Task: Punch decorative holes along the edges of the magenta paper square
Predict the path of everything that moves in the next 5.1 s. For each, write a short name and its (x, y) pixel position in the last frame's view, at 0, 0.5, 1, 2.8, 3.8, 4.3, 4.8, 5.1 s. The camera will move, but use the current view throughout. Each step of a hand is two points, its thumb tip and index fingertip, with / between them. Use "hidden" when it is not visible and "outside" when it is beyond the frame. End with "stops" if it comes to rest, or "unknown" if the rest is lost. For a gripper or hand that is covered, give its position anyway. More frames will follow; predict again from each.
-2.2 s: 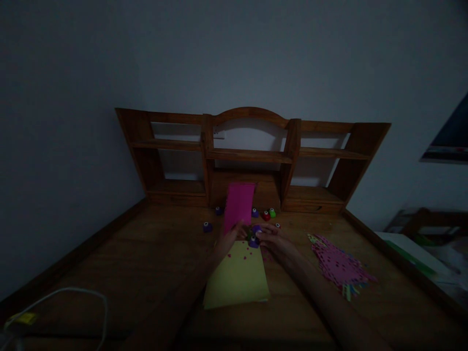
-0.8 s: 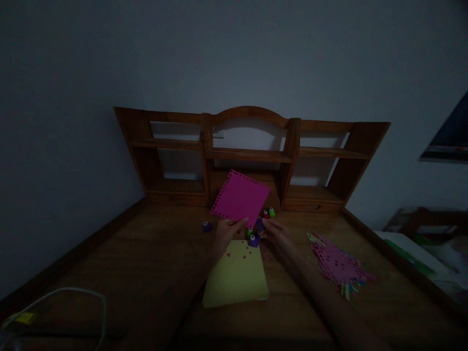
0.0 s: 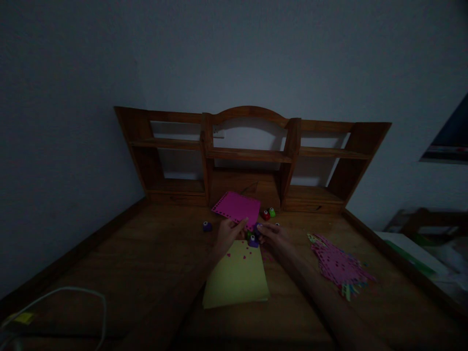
magenta paper square: (238, 209) (244, 218) (244, 218) (253, 223) (247, 222) stops
right hand: (258, 228)/(256, 228) (259, 231)/(259, 230) (257, 233)/(257, 232) (261, 231)/(262, 231) (263, 222)/(259, 229) (267, 218)/(261, 228) (266, 220)/(260, 228) (260, 227)/(258, 233)

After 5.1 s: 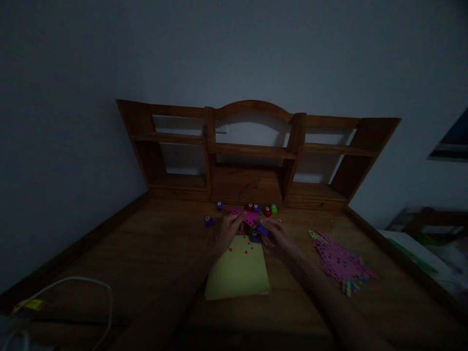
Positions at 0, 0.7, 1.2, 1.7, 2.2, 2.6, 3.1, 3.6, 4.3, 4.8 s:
magenta paper square: (247, 216) (246, 216) (245, 216) (237, 206) (232, 204) (234, 195) (238, 191) (237, 191) (234, 189) (233, 190)
purple craft punch: (263, 229) (255, 250) (267, 230) (254, 241) (251, 246) (254, 243) (254, 238) (252, 239) (245, 233) (243, 229)
left hand: (245, 213)/(243, 228) (246, 213)/(243, 227) (244, 213)/(242, 227) (243, 213)/(240, 227) (234, 214)/(236, 224) (237, 214)/(238, 222) (242, 212)/(242, 220) stops
right hand: (262, 222)/(260, 228) (250, 244)/(252, 250) (266, 224)/(265, 232) (252, 244)/(249, 237) (249, 244)/(247, 240) (255, 239)/(250, 239) (255, 235)/(253, 231) (253, 241)/(251, 234) (253, 241)/(251, 235) (253, 243)/(246, 242)

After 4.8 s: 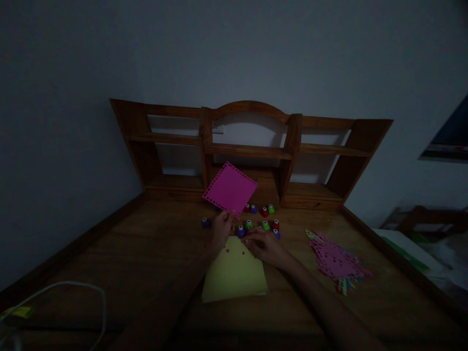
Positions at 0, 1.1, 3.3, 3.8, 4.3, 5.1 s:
magenta paper square: (230, 190) (231, 190) hidden (240, 194) (228, 191) (225, 193)
right hand: (250, 243)/(242, 243) (259, 240)/(250, 237) (273, 245)/(268, 222) unknown

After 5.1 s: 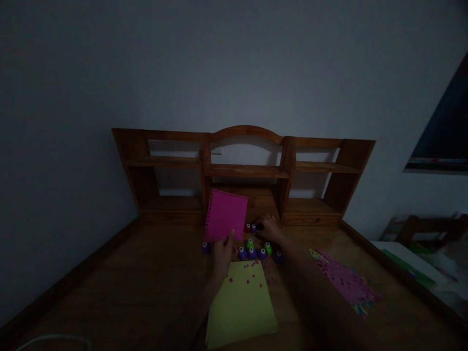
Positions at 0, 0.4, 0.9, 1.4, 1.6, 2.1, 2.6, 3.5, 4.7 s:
magenta paper square: (226, 215) (225, 215) (227, 214) (229, 214) (232, 216) (236, 219) (236, 218) (239, 221) (253, 219)
purple craft punch: (254, 228) (254, 228) (254, 228) (256, 224) (267, 215) (269, 239) (265, 243) (260, 246) (259, 254)
left hand: (234, 231)/(236, 248) (232, 230)/(236, 250) (232, 230)/(238, 250) (233, 229)/(237, 250) (235, 231)/(238, 251) (249, 240)/(250, 249) (249, 241)/(244, 253) (253, 244)/(247, 252) (255, 245)/(251, 255)
right hand: (255, 233)/(254, 225) (255, 232)/(255, 226) (255, 232)/(255, 226) (255, 226)/(257, 222) (264, 216)/(269, 216) (264, 244)/(264, 232) (268, 241)/(264, 241) (263, 245)/(259, 243) (262, 251)/(259, 250)

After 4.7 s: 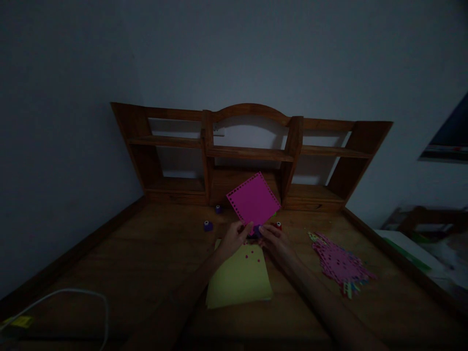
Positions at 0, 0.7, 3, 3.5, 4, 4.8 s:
left hand: (254, 224)/(251, 234) (255, 225)/(251, 236) (255, 230)/(250, 242) (256, 227)/(253, 243) (256, 230)/(253, 238) (252, 220)/(247, 234)

